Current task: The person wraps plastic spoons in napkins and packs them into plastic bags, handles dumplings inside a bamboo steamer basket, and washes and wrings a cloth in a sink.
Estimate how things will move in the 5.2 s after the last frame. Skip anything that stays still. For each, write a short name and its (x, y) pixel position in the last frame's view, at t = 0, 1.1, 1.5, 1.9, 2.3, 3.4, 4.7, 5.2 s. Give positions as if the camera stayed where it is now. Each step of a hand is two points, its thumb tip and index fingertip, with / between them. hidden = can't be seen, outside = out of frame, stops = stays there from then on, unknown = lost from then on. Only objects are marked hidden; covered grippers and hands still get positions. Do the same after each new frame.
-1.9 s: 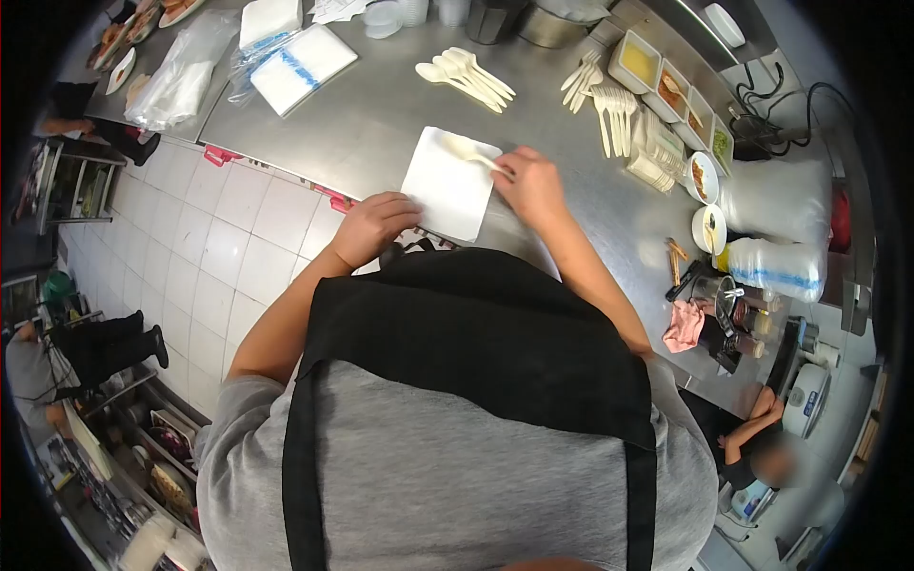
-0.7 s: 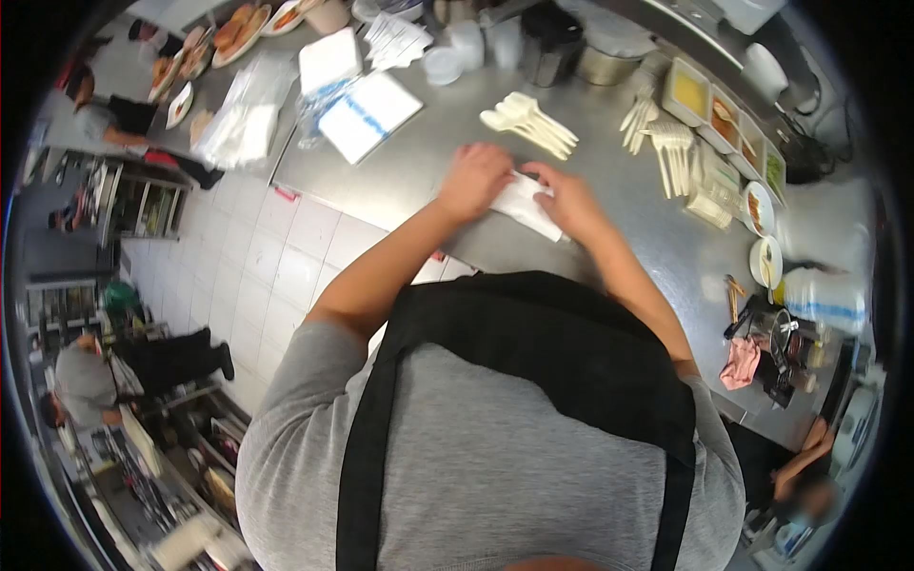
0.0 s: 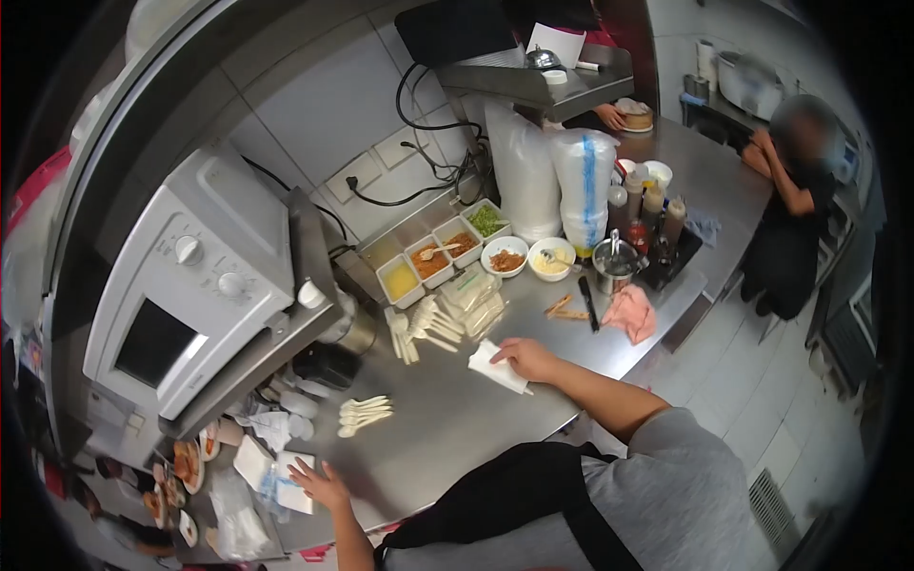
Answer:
white paper napkin: (496, 367) (479, 358) (485, 367) stops
left hand: (323, 463)/(295, 460) (434, 444)/(403, 439) (442, 457)/(412, 455) (580, 368)/(552, 370) (589, 358)/(564, 360) (595, 359)/(585, 382) (595, 359)/(581, 386) unknown
right hand: (514, 360)/(495, 362) (492, 351)/(483, 349) (616, 256)/(610, 251) (699, 151)/(702, 144) (723, 163)/(724, 156) (694, 151)/(693, 149) (688, 175)/(687, 169) (689, 175)/(687, 169)

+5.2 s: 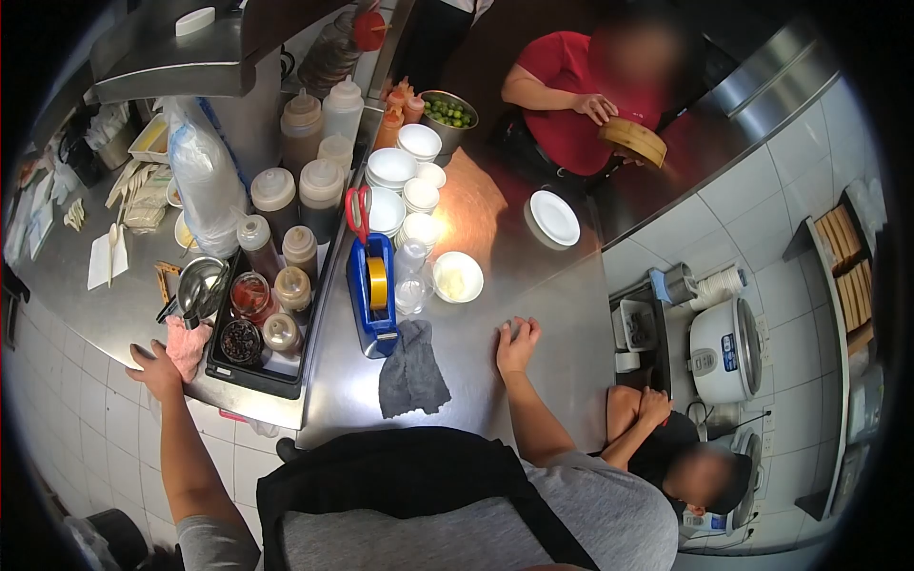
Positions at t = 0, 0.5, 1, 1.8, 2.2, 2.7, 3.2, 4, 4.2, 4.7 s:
bamboo steamer basket: (633, 141) (633, 141) (633, 141) (595, 211) (604, 238) (615, 274) (642, 288) (623, 306) (556, 370) (438, 482)
white dumpling: hidden hidden hidden hidden (577, 234) (577, 234) (577, 234) (537, 256) (469, 305) (369, 400)
right hand: (506, 326)/(518, 319) (506, 327)/(517, 320) (506, 325)/(517, 320) (622, 216)/(613, 211) (612, 248)/(621, 243) (598, 285)/(617, 282) (588, 302)/(615, 295) (565, 324)/(594, 297) (531, 354)/(550, 310) (471, 406)/(484, 339)

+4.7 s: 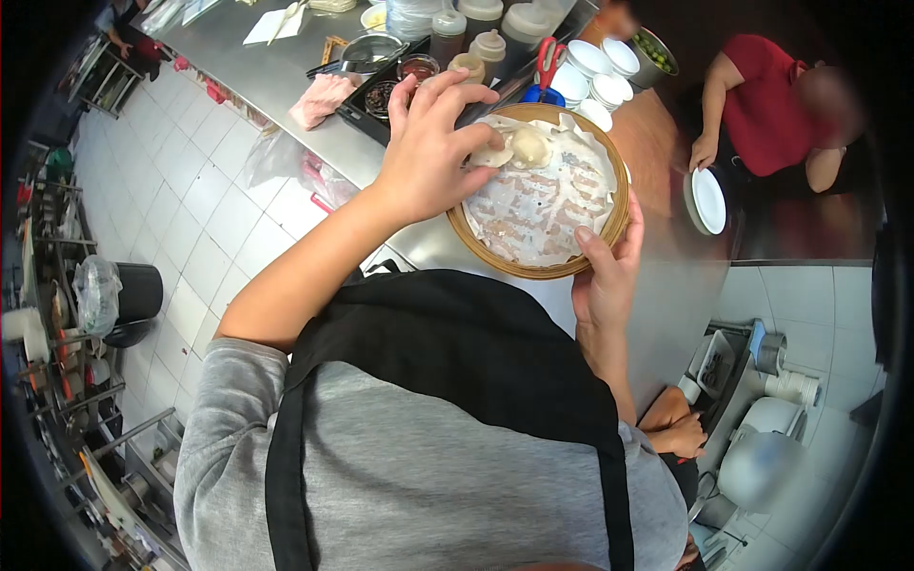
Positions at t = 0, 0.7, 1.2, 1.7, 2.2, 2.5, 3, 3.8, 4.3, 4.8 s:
bamboo steamer basket: (537, 190) (483, 170) (456, 172) (450, 184) (444, 197) (343, 207) (283, 230) (267, 258) (297, 118) (328, 103)
white dumpling: (490, 150) (419, 157) (390, 157) (379, 171) (309, 208) (270, 233) (262, 271) (304, 294) (319, 154) (343, 136)
left hand: (483, 170)/(492, 149) (413, 163)/(426, 145) (381, 154)/(386, 145) (371, 170)/(377, 166) (379, 198)/(379, 193) (274, 236)/(274, 231) (260, 271)/(224, 265) (300, 306)/(268, 290) (318, 163)/(281, 165) (342, 144)/(301, 150)
right hand: (580, 232)/(621, 188) (521, 205)/(566, 159) (491, 193)/(532, 142) unknown

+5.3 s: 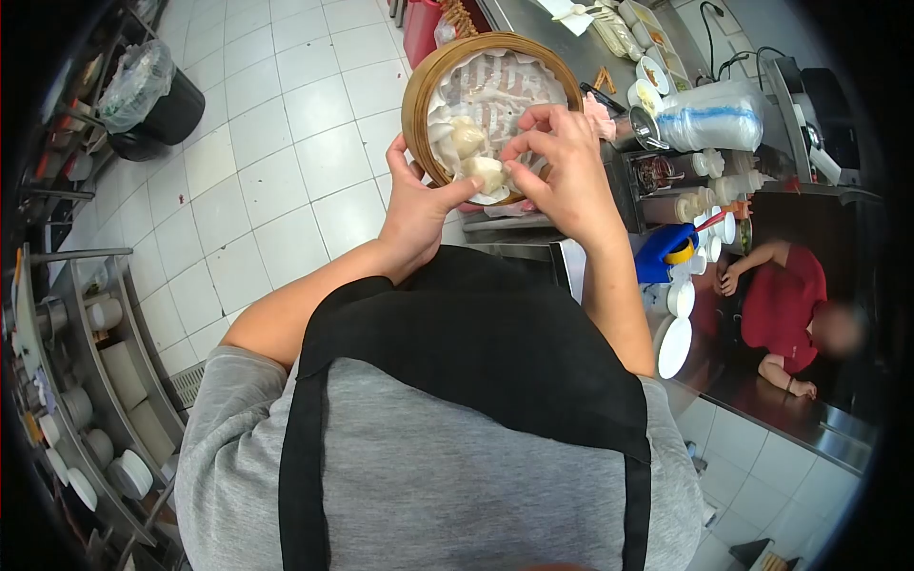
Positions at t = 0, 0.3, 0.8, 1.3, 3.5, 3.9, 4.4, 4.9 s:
bamboo steamer basket: (493, 118) (481, 123) (478, 131) (476, 132) hidden (488, 136) stops
white dumpling: (484, 174) (468, 183) (465, 189) stops
left hand: (479, 178)/(423, 134) (464, 187)/(411, 138) (458, 195)/(409, 143) (454, 197)/(405, 144) unknown
right hand: (516, 165)/(519, 159) (498, 176)/(501, 168) (496, 171)/(503, 167) (492, 192)/(496, 181) (499, 191)/(503, 145) (498, 186)/(505, 136) stops

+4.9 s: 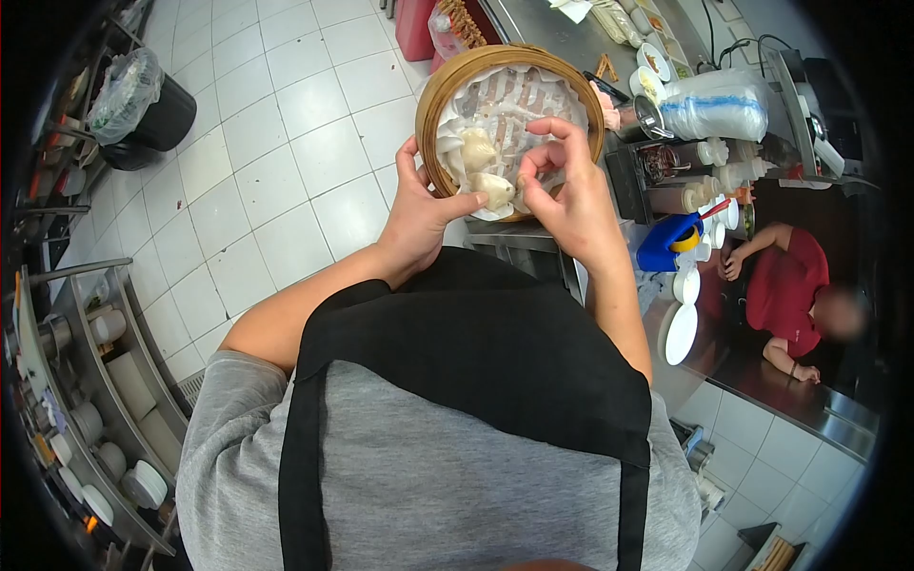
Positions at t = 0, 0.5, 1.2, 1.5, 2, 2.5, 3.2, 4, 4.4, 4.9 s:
bamboo steamer basket: (510, 133) (508, 136) (503, 133) (500, 132) (499, 115) (480, 104) (425, 94) (203, 111) (258, 124) (395, 203)
white dumpling: (493, 190) (492, 192) (488, 188) (485, 188) (481, 183) (465, 167) (432, 159) (304, 154) (306, 186) (323, 209)
pink cloth: (610, 108) (610, 108) (610, 108) (610, 108) (610, 108) (610, 108) (610, 108) (610, 108) (585, 90) (631, 119)
right hand: (530, 178)/(539, 130) (532, 173)/(548, 123) (567, 157)/(572, 119) (548, 166)/(567, 120) (535, 172)/(555, 127) (540, 173)/(560, 128) (526, 169)/(540, 124) (548, 130)/(535, 108) (577, 97)/(581, 101) (640, 275)/(679, 267)

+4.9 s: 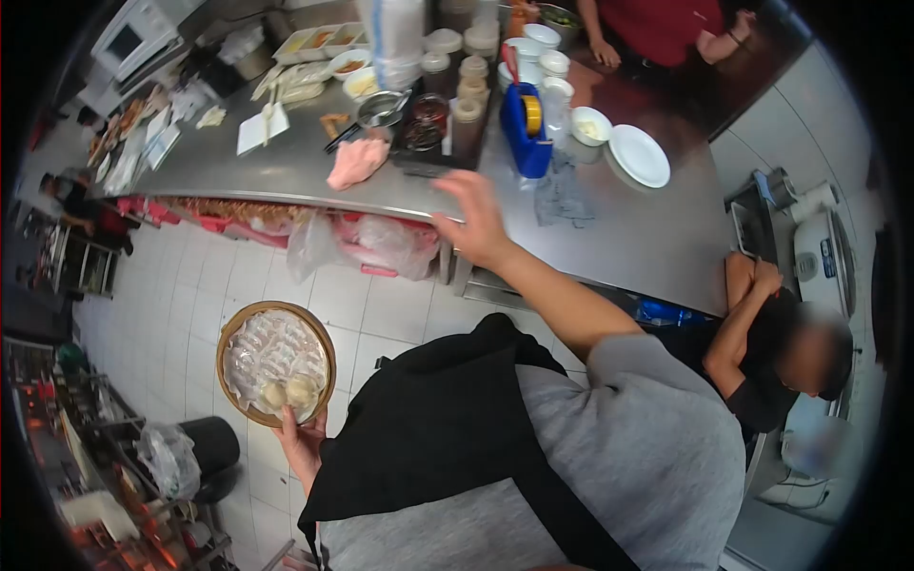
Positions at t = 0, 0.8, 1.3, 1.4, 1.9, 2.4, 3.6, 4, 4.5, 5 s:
bamboo steamer basket: (276, 364) (639, 214) (652, 229) (652, 227) (674, 220) (702, 163) (706, 129) stops
white dumpling: (300, 390) (616, 238) hidden hidden hidden hidden hidden hidden hidden hidden
white plate: (638, 156) (646, 224) (639, 229) (637, 230) (628, 236) (674, 173) (698, 141) (698, 141) (698, 141) hidden
pink cloth: (357, 161) (357, 161) (357, 161) (357, 161) (357, 161) (357, 161) (357, 161) (357, 161) (328, 170) (271, 124)
gray cloth: (563, 197) (563, 197) (563, 197) (563, 197) (563, 197) (565, 188) (565, 195) (551, 203) (541, 197) (541, 197)
left hand: (284, 409)/(273, 396) (613, 215)/(593, 216) (627, 227)/(601, 216) (626, 223)/(600, 215) (650, 205)/(625, 189) (577, 238)/(584, 217) (561, 227)/(563, 215) (413, 310)/(410, 292) (232, 332)/(225, 307) (204, 217)/(205, 195)
right hand: (440, 217)/(443, 181) (676, 232)/(679, 222) (692, 225)/(666, 220) (694, 223)/(667, 217) (703, 231)/(684, 220) (725, 182)/(713, 175) (599, 192)/(596, 172) (574, 201)/(571, 197) (325, 202)/(313, 201) (253, 111)/(247, 102)

